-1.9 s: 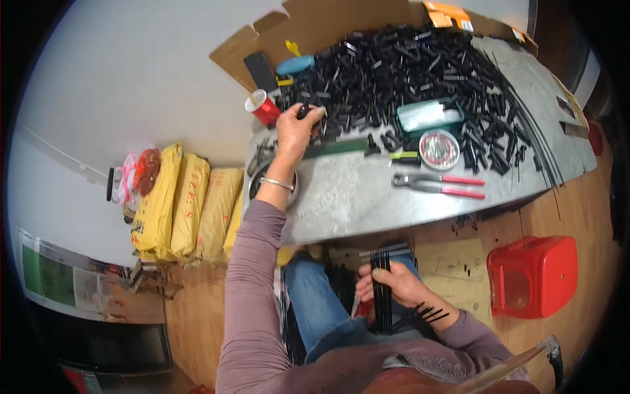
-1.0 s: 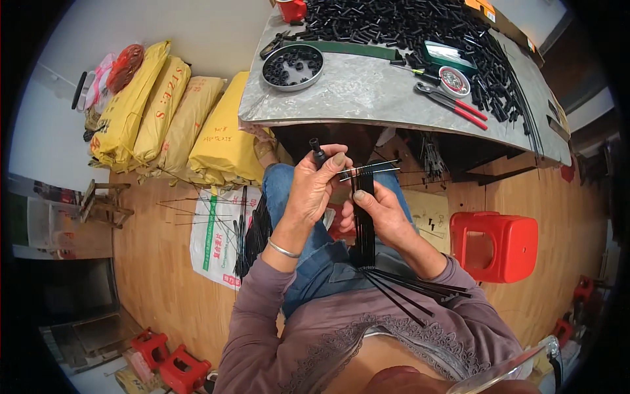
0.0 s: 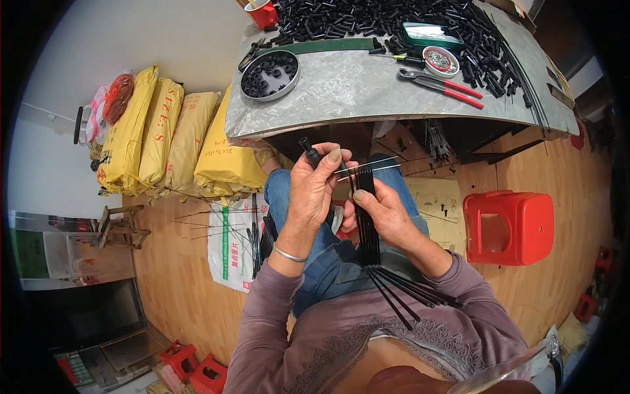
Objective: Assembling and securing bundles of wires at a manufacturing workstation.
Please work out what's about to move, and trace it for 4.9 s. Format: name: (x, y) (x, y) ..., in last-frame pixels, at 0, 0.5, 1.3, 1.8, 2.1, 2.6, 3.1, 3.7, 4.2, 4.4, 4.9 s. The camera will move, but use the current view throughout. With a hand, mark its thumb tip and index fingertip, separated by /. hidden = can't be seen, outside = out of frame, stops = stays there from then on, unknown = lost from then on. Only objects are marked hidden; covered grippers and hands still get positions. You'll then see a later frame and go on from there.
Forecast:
black plastic runner tube: (311, 154) (313, 153) (315, 155) (306, 156) (308, 172) (317, 173) (314, 173) (314, 175) (313, 185) (315, 185) (343, 154)
left hand: (334, 153)/(335, 147) (337, 153)/(336, 145) (340, 154)/(339, 147) (332, 156)/(335, 149) (327, 169)/(332, 162) (341, 179)/(338, 165) (337, 180)/(336, 167) (335, 183)/(332, 171) (337, 186)/(338, 179) (335, 180)/(342, 176) (345, 137)/(362, 150)
right hand: (358, 191)/(349, 191) (358, 190)/(350, 190) (357, 189)/(350, 189) (350, 192)/(344, 191) (352, 190)/(345, 187) (350, 191)/(344, 191) (346, 195)/(342, 202) (344, 195)/(339, 205) (342, 197)/(342, 184) (345, 198)/(344, 180) (347, 194)/(349, 178)

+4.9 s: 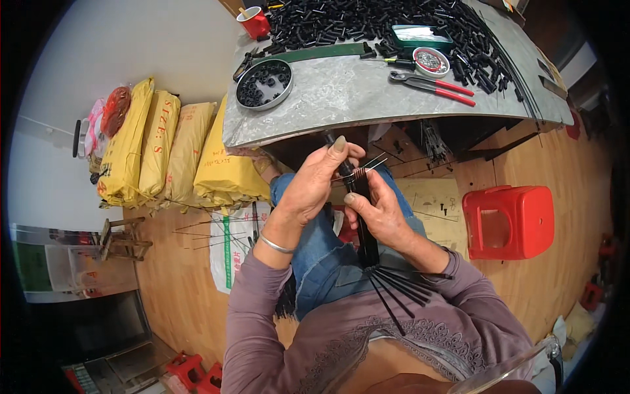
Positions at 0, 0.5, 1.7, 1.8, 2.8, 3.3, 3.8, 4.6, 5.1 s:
bundle of black wire ribs: (364, 225) (362, 227) (357, 224) (358, 224) (359, 225) (363, 227) (364, 223) (334, 198) (331, 205)
black plastic runner tube: (340, 158) (332, 151) (327, 163) (328, 162) (322, 157) (330, 163) (341, 155) (322, 139) (323, 148)
left hand: (341, 141)/(358, 153) (347, 150)/(338, 142) (322, 145)/(331, 145) (321, 145)/(330, 146) (339, 186)/(332, 167) (338, 196)/(338, 175) (342, 189)/(341, 162) (333, 163)/(324, 147) (329, 176)/(320, 159)
right hand: (345, 197)/(346, 181) (343, 194)/(343, 185) (337, 194)/(335, 187) (337, 194)/(335, 187) (342, 195)/(346, 191) (346, 202)/(345, 204) (350, 190)/(340, 183) (332, 176)/(338, 153) (334, 186)/(342, 189)

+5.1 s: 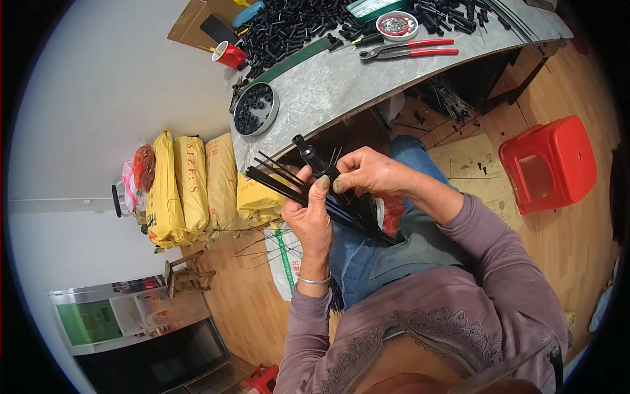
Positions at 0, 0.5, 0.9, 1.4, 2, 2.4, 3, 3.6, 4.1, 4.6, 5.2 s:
black plastic runner tube: (310, 156) (311, 155) (305, 158) (304, 159) (302, 165) (308, 156) (313, 158) (297, 152) (306, 148) (301, 165) (289, 159)
red-handled pincers: (407, 49) (407, 49) (407, 49) (407, 49) (407, 49) (407, 49) (407, 49) (407, 49) (407, 49) (406, 52) (392, 67)
left hand: (322, 180)/(312, 166) (320, 180)/(312, 164) (322, 175)/(317, 162) (318, 179)/(312, 161) (307, 185)/(313, 170) (310, 174)/(326, 160) (314, 174)/(339, 161) (297, 169)/(320, 159) (305, 166)/(328, 157) (311, 179)/(331, 166) (294, 175)/(319, 168)
right hand: (332, 187)/(344, 186) (331, 187)/(342, 187) (327, 193)/(344, 189) (327, 190)/(346, 191) (324, 194)/(335, 186) (328, 187)/(333, 178) (334, 194)/(329, 171) (326, 174)/(326, 167) (342, 153)/(346, 160) (428, 48)/(436, 43) (411, 93)/(421, 84)

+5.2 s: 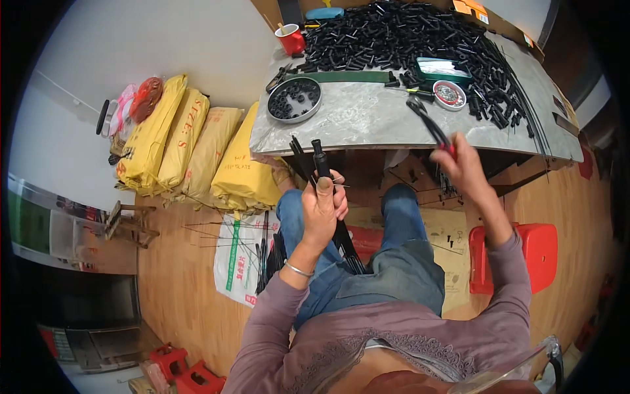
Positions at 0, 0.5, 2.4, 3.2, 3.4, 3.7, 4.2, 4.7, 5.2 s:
black plastic runner tube: (321, 160) (326, 160) (330, 180) (330, 174) (332, 172) (328, 164) stops
red-handled pincers: (431, 127) (382, 188) (385, 239) (390, 232) (384, 217) (378, 202) (387, 189) (377, 209) (378, 213)
left hand: (323, 176)/(340, 181) (325, 177)/(344, 179) (323, 197)/(349, 203) (323, 190)/(351, 200) (326, 188)/(352, 196) (326, 182)/(348, 188) (331, 182)/(341, 184) (336, 175)/(338, 187) (340, 176)/(342, 186)
right hand: (437, 155)/(449, 151) (413, 195)/(413, 183) (391, 254)/(377, 267) (391, 248)/(407, 262) (399, 242)/(418, 245) (417, 222)/(415, 209) (418, 200)/(417, 184) (390, 232)/(395, 206) (383, 234)/(391, 216)

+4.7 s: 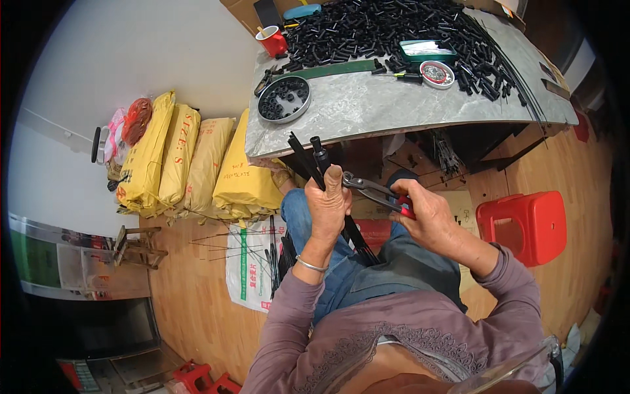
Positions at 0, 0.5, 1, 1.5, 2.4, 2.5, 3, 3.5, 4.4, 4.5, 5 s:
black plastic runner tube: (321, 156) (322, 156) (325, 156) (327, 155) (339, 157) (334, 153) (332, 161) (329, 162) (332, 164) stops
red-handled pincers: (381, 195) (383, 199) (387, 199) (393, 179) (393, 211) (387, 201) (389, 197) (392, 197) (403, 211) (391, 199) (392, 210)
left hand: (335, 166)/(338, 178) (339, 166)/(343, 177) (325, 172)/(344, 186) (328, 173)/(347, 180) (337, 168)/(359, 174) (334, 164)/(357, 172) (327, 176)/(352, 179) (325, 179)/(352, 182) (333, 181)/(355, 183) (330, 178)/(352, 181) (328, 173)/(358, 182)
right hand: (397, 217)/(398, 189) (391, 219)/(396, 200) (397, 219)/(401, 209) (423, 186)/(418, 175) (404, 240)/(396, 229) (401, 224)/(393, 207) (411, 227)/(411, 212) (415, 221)/(407, 206) (426, 239)/(423, 235) (419, 230)/(412, 215) (410, 223)/(392, 226)

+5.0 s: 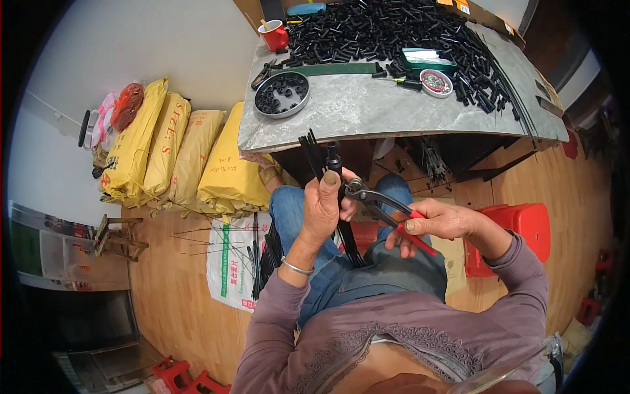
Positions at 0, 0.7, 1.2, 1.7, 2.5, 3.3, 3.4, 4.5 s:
bundle of black wire ribs: (336, 207) (334, 203) (341, 204) (341, 200) (348, 201) (318, 212) (318, 213) (325, 212)
black plastic runner tube: (334, 159) (331, 153) (328, 152) (327, 150) (336, 149) (300, 165) (300, 166) (310, 161)
red-handled pincers: (388, 213) (381, 215) (429, 75) (424, 67) (424, 64) (347, 150) (347, 151) (353, 152)
left hand: (329, 172)/(355, 183) (327, 164)/(355, 180) (324, 161)/(349, 174) (325, 160)/(347, 171) (337, 161)/(356, 169) (301, 182)/(325, 170) (302, 181)/(323, 170) (311, 176)/(329, 167)
right hand: (406, 227)/(386, 229) (384, 236)/(395, 251) (443, 86)/(443, 81) (435, 81)/(440, 81) (433, 76)/(440, 76) (328, 167)/(323, 179) (327, 169)/(321, 179) (331, 170)/(322, 172)

